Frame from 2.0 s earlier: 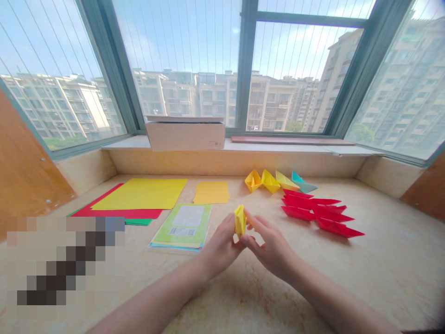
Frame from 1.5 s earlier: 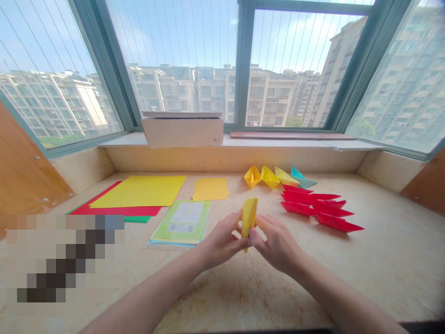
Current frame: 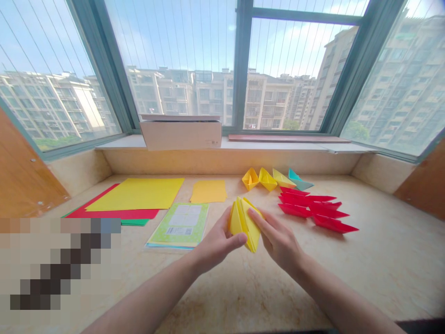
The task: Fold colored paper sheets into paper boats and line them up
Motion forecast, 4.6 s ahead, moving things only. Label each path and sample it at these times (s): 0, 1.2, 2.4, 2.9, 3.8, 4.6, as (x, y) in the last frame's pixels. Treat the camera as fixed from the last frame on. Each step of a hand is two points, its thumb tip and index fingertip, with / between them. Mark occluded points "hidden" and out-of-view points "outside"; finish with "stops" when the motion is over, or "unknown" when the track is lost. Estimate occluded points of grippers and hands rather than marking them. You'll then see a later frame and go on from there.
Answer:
yellow folded paper boat: (244, 222) (247, 225) (244, 242) (239, 209) (237, 217) (237, 228)
left hand: (249, 240)/(251, 210) (249, 231)/(247, 232) (242, 226)/(236, 238) (240, 213)/(238, 215) (248, 224)/(244, 230) (248, 237)/(244, 239)
right hand: (262, 227)/(251, 210) (257, 222)/(256, 229) (248, 229)/(255, 240) (241, 231)/(239, 234) unknown

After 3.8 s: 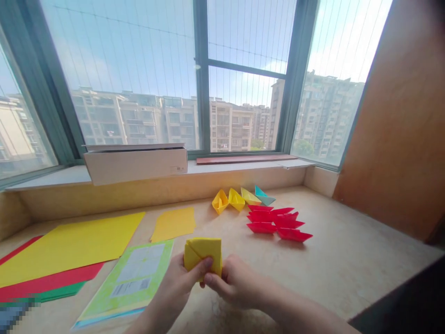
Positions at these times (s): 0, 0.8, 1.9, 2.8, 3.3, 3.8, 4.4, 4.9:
yellow folded paper boat: (204, 255) (204, 269) (214, 279) (213, 280) (214, 280) (214, 277) (215, 271) (215, 260)
left hand: (214, 261)/(212, 268) (214, 278)/(212, 281) (218, 284)/(212, 298) (216, 269)/(213, 265) (214, 267)/(210, 271) (209, 263)/(207, 267) (205, 258)/(205, 258) (199, 256)/(197, 249)

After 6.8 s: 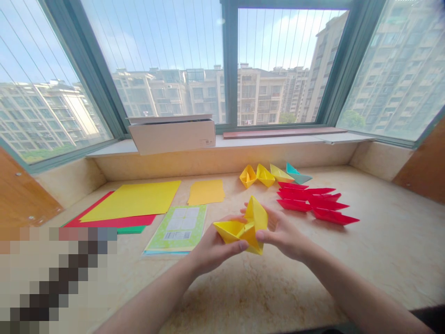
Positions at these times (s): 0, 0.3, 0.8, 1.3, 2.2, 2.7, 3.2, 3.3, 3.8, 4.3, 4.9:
yellow folded paper boat: (247, 229) (246, 230) (242, 228) (247, 228) (246, 214) (247, 209) (233, 221) (233, 221) (245, 223) (242, 231) (248, 243)
left hand: (248, 246)/(249, 221) (250, 252)/(251, 227) (245, 229)/(250, 236) (250, 239)/(247, 226) (240, 221)/(244, 231) (237, 217)/(244, 221) (221, 204)/(230, 212) (222, 205)/(228, 213) (228, 211)/(238, 212) (238, 219)/(238, 214) (242, 226)/(243, 224)
right hand: (257, 238)/(246, 211) (251, 243)/(242, 214) (249, 226)/(245, 222) (255, 215)/(248, 215) (258, 207)/(252, 210) (260, 207)/(256, 209) (247, 229)/(244, 235) (248, 230)/(245, 228) (248, 226)/(248, 227) (246, 221)/(243, 226) (243, 230)/(245, 237)

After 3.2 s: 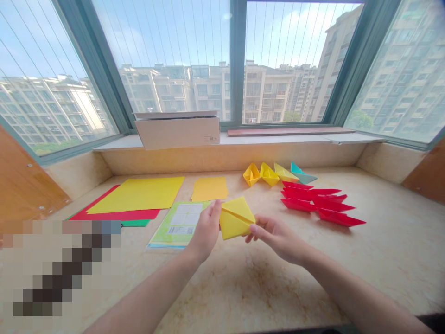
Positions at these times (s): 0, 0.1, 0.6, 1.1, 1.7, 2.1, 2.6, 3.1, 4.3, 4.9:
yellow folded paper boat: (236, 218) (236, 218) (248, 220) (245, 228) (250, 240) (253, 236) (253, 232) (255, 223) (257, 215) (247, 222)
left hand: (225, 200)/(233, 209) (226, 202)/(232, 209) (231, 207)/(241, 209) (241, 216)/(242, 211) (245, 223)/(246, 221) (244, 219)/(243, 219) (235, 215)/(234, 217) (228, 212)/(230, 209) (247, 230)/(219, 201) (248, 248)/(236, 205)
right hand: (250, 227)/(247, 232) (252, 227)/(248, 225) (251, 224)/(251, 224) (249, 218)/(246, 224) (247, 227)/(247, 234) (253, 217)/(252, 227) (265, 209)/(259, 214) (281, 205)/(272, 204) (272, 233)/(278, 197) (252, 236)/(256, 202)

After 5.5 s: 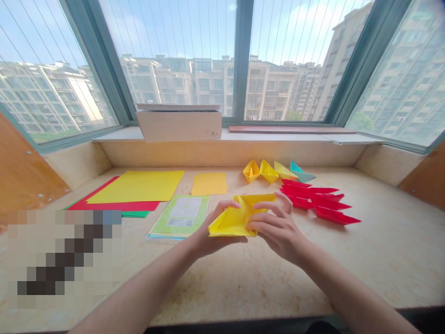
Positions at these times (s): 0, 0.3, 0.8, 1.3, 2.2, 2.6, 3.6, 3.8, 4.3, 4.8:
yellow folded paper boat: (240, 218) (236, 220) (239, 220) (236, 217) (248, 219) (250, 232) (249, 223) (251, 228) (240, 199) (247, 204)
left hand: (246, 244)/(238, 208) (245, 239)/(235, 194) (245, 230)/(253, 224) (250, 233)/(253, 224) (248, 218)/(252, 231) (251, 224)/(248, 238) (248, 216)/(253, 232) (245, 215)/(261, 228) (247, 213)/(242, 193) (244, 222)/(242, 198)
right hand: (257, 227)/(247, 232) (251, 226)/(249, 230) (251, 227)/(258, 213) (250, 220)/(258, 226) (250, 217)/(250, 239) (254, 213)/(259, 235) (264, 202)/(259, 221) (267, 201)/(261, 218) (250, 211)/(252, 193) (248, 219)/(246, 204)

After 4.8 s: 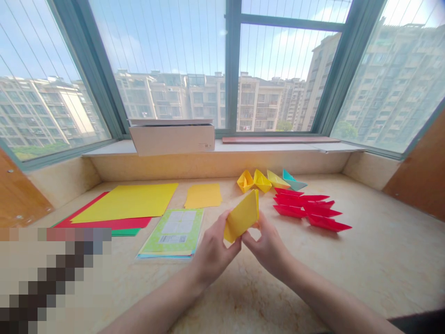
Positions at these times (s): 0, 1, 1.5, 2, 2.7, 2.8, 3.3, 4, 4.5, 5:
yellow folded paper boat: (242, 216) (248, 233) (247, 245) (251, 237) (238, 224) (245, 221) (231, 238) (255, 229) (260, 234) (256, 236)
left hand: (239, 236)/(237, 211) (235, 236)/(238, 219) (235, 236)/(237, 222) (235, 234)/(237, 219) (228, 226)/(225, 207) (227, 224)/(226, 215) (234, 232)/(236, 232) (233, 242)/(242, 226) (241, 254)/(251, 232) (235, 250)/(249, 236)
right hand: (243, 232)/(241, 217) (245, 239)/(248, 217) (249, 242)/(249, 235) (252, 237)/(251, 222) (246, 235)/(249, 231) (244, 238)/(246, 236) (248, 250)/(238, 247) (250, 231)/(244, 232) (248, 236)/(242, 231) (245, 240)/(238, 228)

